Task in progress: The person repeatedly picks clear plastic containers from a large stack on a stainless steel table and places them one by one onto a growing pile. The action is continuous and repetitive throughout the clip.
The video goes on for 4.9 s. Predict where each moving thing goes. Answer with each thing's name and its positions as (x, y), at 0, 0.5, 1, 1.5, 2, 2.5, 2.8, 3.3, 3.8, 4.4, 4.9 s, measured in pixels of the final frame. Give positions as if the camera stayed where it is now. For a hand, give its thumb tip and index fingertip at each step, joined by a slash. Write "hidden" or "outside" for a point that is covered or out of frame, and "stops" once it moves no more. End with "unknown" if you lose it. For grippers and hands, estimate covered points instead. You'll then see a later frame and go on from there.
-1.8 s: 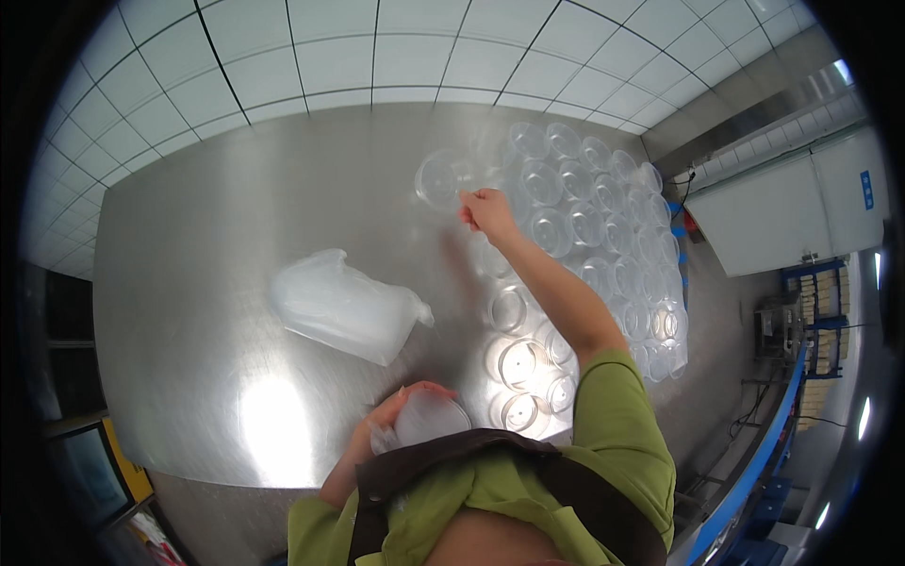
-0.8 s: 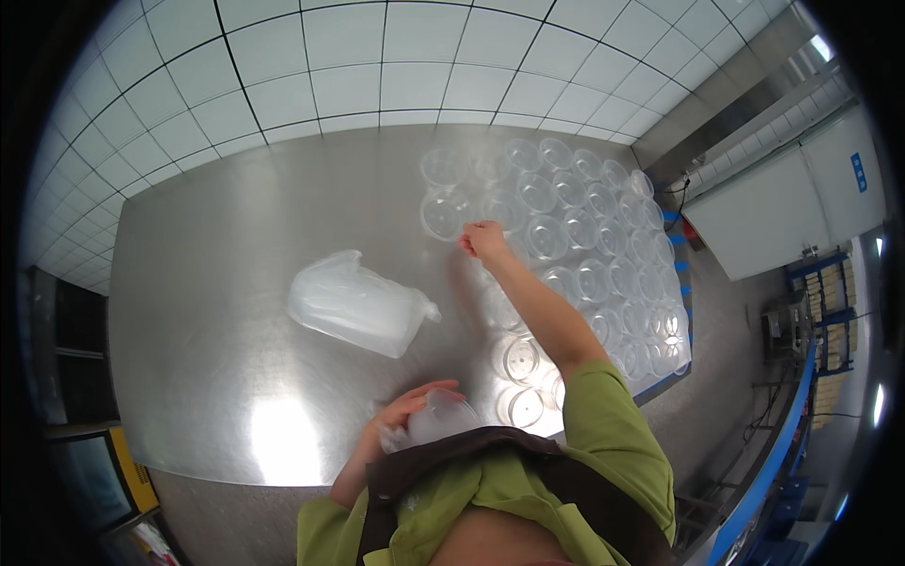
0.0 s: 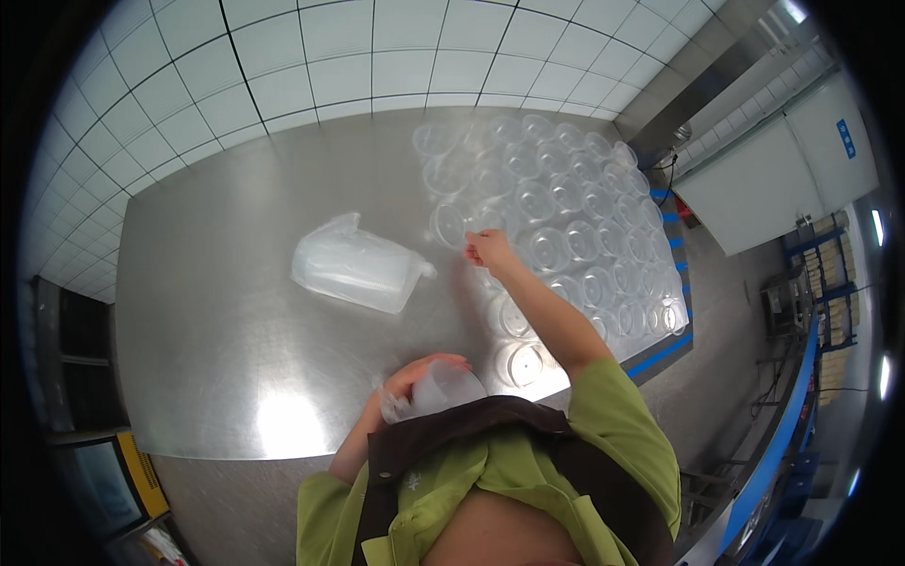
short stack of clear containers: (445, 389) (446, 396) (440, 407) (435, 412) (412, 431) (410, 477) (405, 481) (343, 452) (340, 436) stops
crumpled clear plastic bag: (394, 405) (399, 408) (385, 422) (385, 422) (365, 447) (368, 491) (364, 491) (293, 455) (300, 430) stops
clear round plastic container: hidden (463, 392) (458, 295) (460, 268) stops
clear round plastic container: hidden hidden hidden (454, 416) (452, 428) (440, 483) (442, 488) (460, 340) (472, 318) stops
clear round plastic container: hidden hidden hidden hidden hidden hidden hidden hidden (369, 436) (476, 368) (475, 367)
left hand: (425, 360)/(461, 363) (434, 366)/(459, 366) (414, 381)/(449, 382) (427, 377)/(452, 385) (402, 397)/(431, 400) (404, 453)/(427, 441) (414, 458)/(437, 443) (336, 425)/(368, 432) (350, 411)/(370, 425) stops
right hand: (467, 235)/(469, 243) (449, 375)/(441, 364) (474, 302)/(475, 312) (441, 396)/(438, 384) (447, 399)/(443, 395) (428, 456)/(418, 447) (431, 456)/(421, 446) (469, 346)/(468, 351) (372, 423)/(374, 408) (471, 393)/(499, 387) (375, 429)/(373, 419)

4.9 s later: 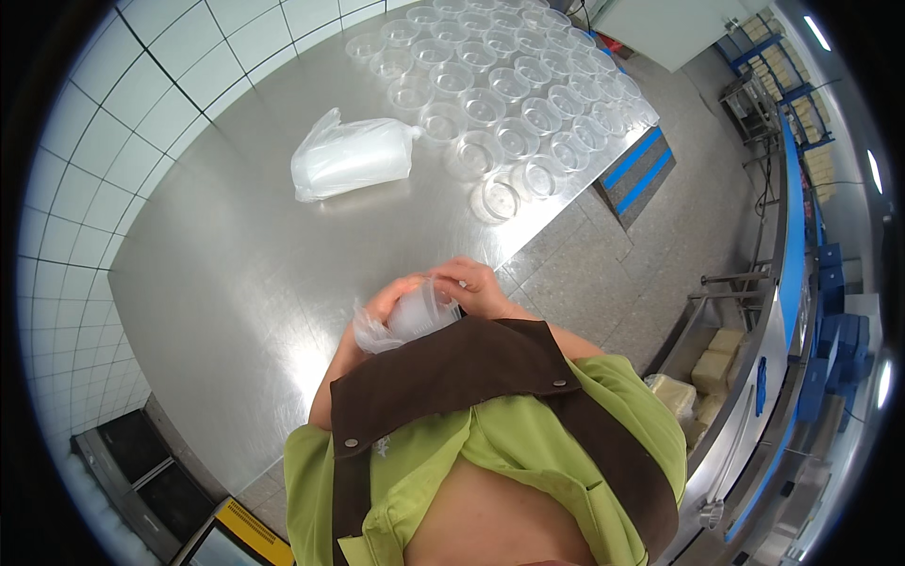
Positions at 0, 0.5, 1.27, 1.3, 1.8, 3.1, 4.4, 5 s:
short stack of clear containers: (414, 314) (412, 313) (399, 310) (399, 310) (381, 319) (375, 246) (343, 241) (347, 244)
crumpled clear plastic bag: (372, 331) (366, 336) (358, 341) (357, 342) (350, 355) (346, 285) (317, 294) (324, 290)
tall stack of clear containers: (353, 156) (353, 156) (353, 156) (353, 156) (257, 211) (249, 249) stops
knotted clear plastic sleeve: (356, 154) (356, 154) (356, 154) (356, 154) (259, 209) (252, 248) stops
clear round plastic container: (440, 303) (466, 241) stops
clear round plastic container: hidden hidden hidden hidden hidden (401, 249) (368, 130) (368, 130)
clear round plastic container: hidden hidden hidden hidden hidden hidden (349, 118) (347, 89)
left hand: (412, 283)/(438, 286) (404, 291)/(427, 289) (375, 285)/(409, 280) (374, 285)/(409, 280) (346, 293)/(385, 286) (358, 209)/(386, 209) (321, 217)/(358, 210) (335, 210)/(367, 208)
right hand: (439, 286)/(432, 277) (496, 239)/(512, 227) (439, 177)/(449, 169) (431, 169)/(443, 158) (289, 230)/(298, 227) (375, 214)/(367, 206) (367, 106)/(371, 109) (352, 220)/(334, 212)

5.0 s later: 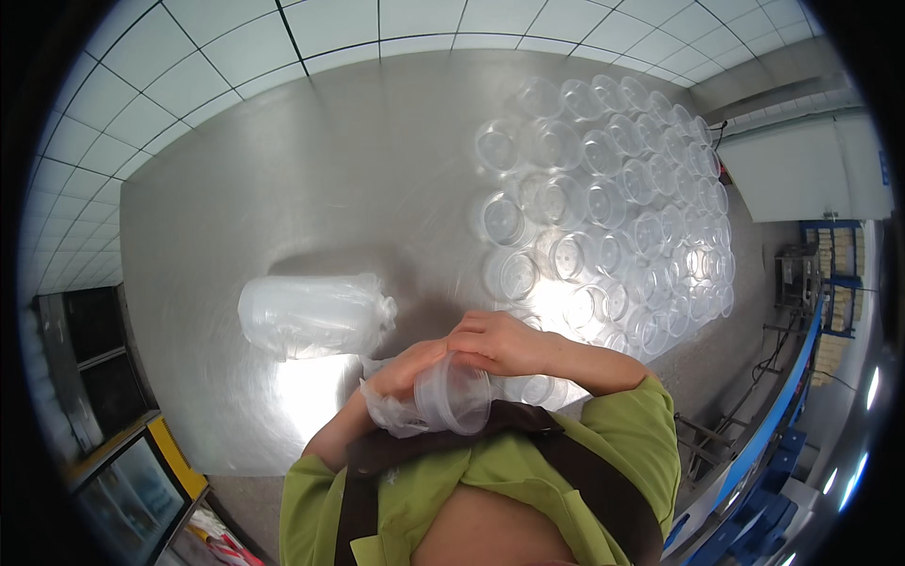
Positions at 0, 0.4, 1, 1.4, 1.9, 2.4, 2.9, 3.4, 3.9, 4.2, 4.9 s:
crumpled clear plastic bag: (392, 409) (382, 418) (373, 423) (375, 426) (376, 416) (396, 393) (361, 402) (340, 402) (319, 402) stops
tall stack of clear containers: (312, 314) (312, 314) (312, 314) (312, 314) (312, 314) (312, 314) (312, 314) (305, 277) (359, 387) (354, 409) (315, 394)
knotted clear plastic sleeve: (317, 316) (317, 316) (317, 316) (317, 316) (317, 316) (317, 316) (317, 316) (304, 277) (362, 424) (360, 447) (329, 433)
clear round plastic container: (464, 393) (443, 263) (484, 93) (484, 93) (484, 93) (484, 93) (484, 93) (484, 93) (484, 93) (484, 93) hidden
clear round plastic container: hidden hidden hidden (448, 415) (423, 106) (431, 94) stops
clear round plastic container: hidden hidden hidden hidden (425, 374) (431, 348) (441, 148) stops
left hand: (444, 350)/(475, 356) (431, 352)/(463, 346) (400, 379)/(453, 345) (407, 388)/(460, 375) (413, 357)/(430, 364) (402, 346)/(414, 341) (368, 377)/(359, 358) (364, 280)/(379, 265) (330, 363)/(331, 359) (339, 404)/(346, 413) (264, 402)/(265, 391)
right hand: (456, 365)/(440, 347) (458, 217)/(456, 212) (456, 226)/(450, 207) (438, 372)/(428, 359) (446, 109)/(452, 125) (438, 316)/(444, 305) (455, 207)/(458, 218) (437, 324)/(434, 320) (359, 407)/(362, 377) (346, 394)/(346, 377) (377, 381)/(367, 369)

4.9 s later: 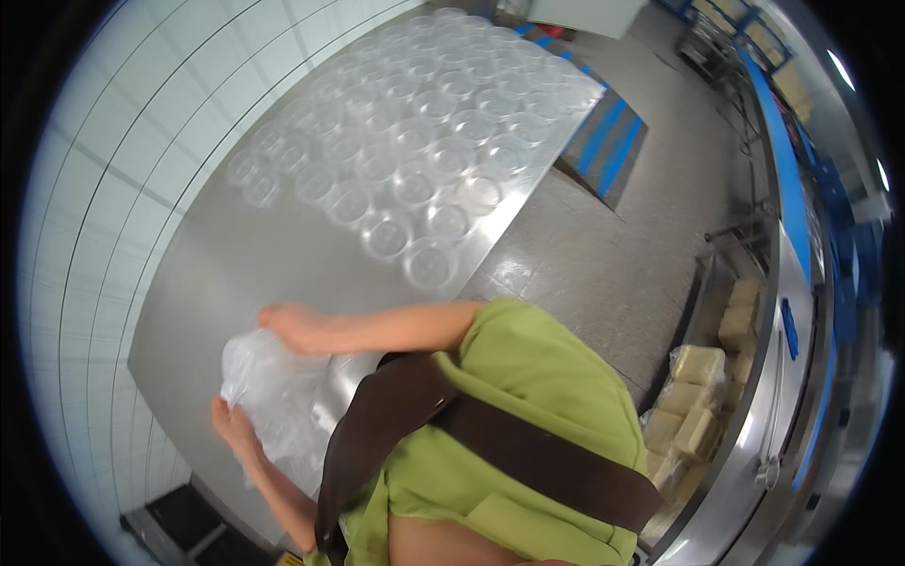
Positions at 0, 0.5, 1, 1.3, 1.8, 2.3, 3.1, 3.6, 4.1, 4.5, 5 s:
tall stack of clear containers: (271, 385) (309, 357) (312, 370) (309, 427) (320, 419) (305, 412) (299, 412) (306, 417) (304, 412) (314, 415) (309, 418)
knotted clear plastic sleeve: (276, 396) (314, 405) (253, 400) stops
clear round plastic container: hidden hidden hidden hidden (360, 371) (344, 367) (283, 209) stops
clear round plastic container: hidden hidden hidden hidden hidden hidden hidden (314, 388) (319, 254) (309, 249) (309, 249)
clear round plastic container: hidden hidden hidden hidden hidden hidden hidden hidden hidden (349, 373) (353, 270)
left hand: (230, 399)/(228, 390) (278, 385)/(280, 378) (294, 329)/(317, 328) (283, 383)/(310, 380) (308, 394)/(337, 367) (286, 392)/(318, 362) (279, 388)/(311, 363) (287, 396)/(312, 368) (285, 397)/(313, 367) (295, 388)/(322, 367) (289, 396)/(315, 372)
right hand: (278, 332)/(266, 326) (313, 338)/(318, 329) (306, 380)/(305, 357) (317, 410)/(319, 402) (348, 373)/(348, 361) (332, 370)/(336, 365) (309, 357)/(301, 349) (310, 370)/(311, 362) (339, 247)/(345, 251) (321, 364)/(317, 353) (369, 288)/(384, 273)

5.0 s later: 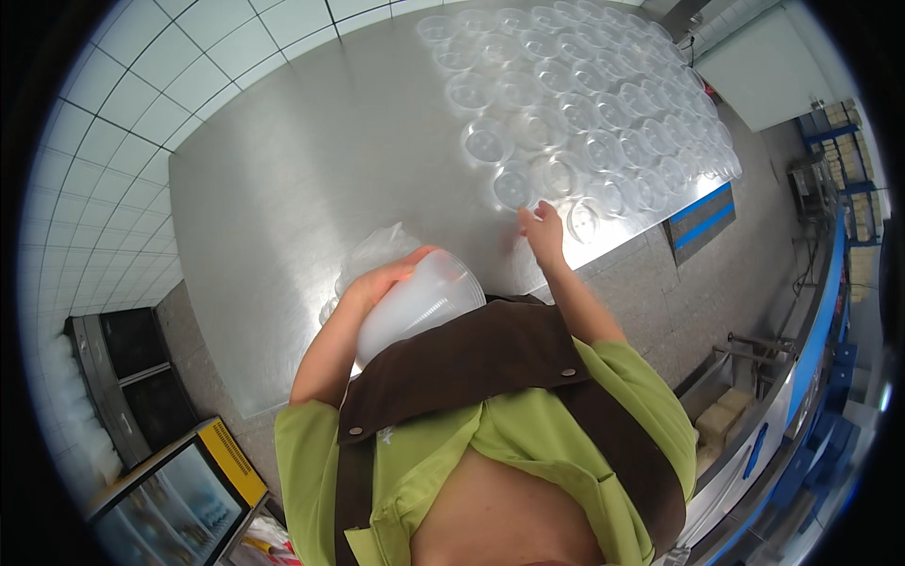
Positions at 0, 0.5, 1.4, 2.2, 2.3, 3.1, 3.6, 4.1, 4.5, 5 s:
tall stack of clear containers: (420, 301) (430, 310) (433, 317) (429, 320) (426, 326) (401, 334) (396, 321) (395, 319) (383, 318) (388, 314)
clear round plastic container: hidden (479, 287) (488, 297) (525, 240) stops
clear round plastic container: hidden hidden hidden (482, 297) (488, 268) stops
clear round plastic container: hidden hidden hidden hidden hidden (452, 303) (469, 209) (461, 216) stops
clear round plastic container: hidden hidden hidden hidden hidden hidden hidden (433, 297) (436, 159) (441, 161)
left hand: (420, 268)/(446, 257) (441, 273)/(469, 262) (457, 286)/(481, 275) (451, 286)/(479, 271) (439, 290)/(465, 274) (414, 299)/(442, 282) (392, 288)/(419, 272) (394, 279)/(423, 270) (382, 285)/(421, 270) (382, 276)/(420, 264)
right hand: (522, 209)/(536, 204) (474, 273)/(472, 261) (487, 281)/(488, 282) (484, 283)/(489, 272) (502, 269)/(504, 271) (444, 286)/(444, 274) (492, 204)/(494, 208) (418, 278)/(414, 262) (458, 159)/(467, 162) (411, 268)/(407, 261)

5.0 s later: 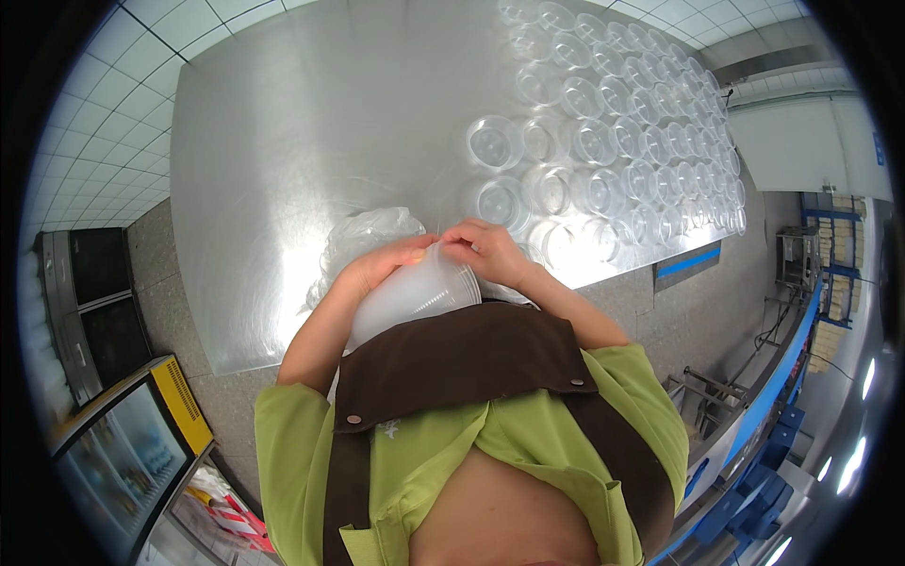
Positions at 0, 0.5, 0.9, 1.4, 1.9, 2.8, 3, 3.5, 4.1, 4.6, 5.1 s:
tall stack of clear containers: (413, 294) (409, 288) (399, 296) (388, 276) (394, 287) (382, 281) (375, 295) (359, 289) (353, 278) (355, 279) (355, 287)
clear round plastic container: (457, 276) (487, 85) stops
clear round plastic container: hidden hidden (438, 281) (482, 41) stops
clear round plastic container: hidden hidden hidden hidden (421, 263) (464, 1) stops
clear round plastic container: hidden hidden hidden hidden hidden hidden (393, 269) (358, 253) (365, 168) (421, 10) (421, 10)
left hand: (421, 254)/(452, 247) (416, 252)/(448, 251) (407, 255)/(434, 255) (393, 237)/(426, 240) (398, 244)/(419, 247) (381, 245)/(416, 247) (380, 255)/(406, 258) (352, 252)/(376, 253) (349, 247)/(378, 248) (352, 248)/(378, 251) (359, 250)/(385, 252)
right hand: (448, 250)/(445, 243) (506, 96)/(509, 102) (430, 255)/(425, 247) (500, 54)/(500, 61) (411, 250)/(402, 239) (430, 117)/(430, 113) (395, 257)/(389, 246) (363, 249)/(356, 241) (386, 166)/(386, 164) (403, 86)/(397, 88) (398, 169)/(397, 166)

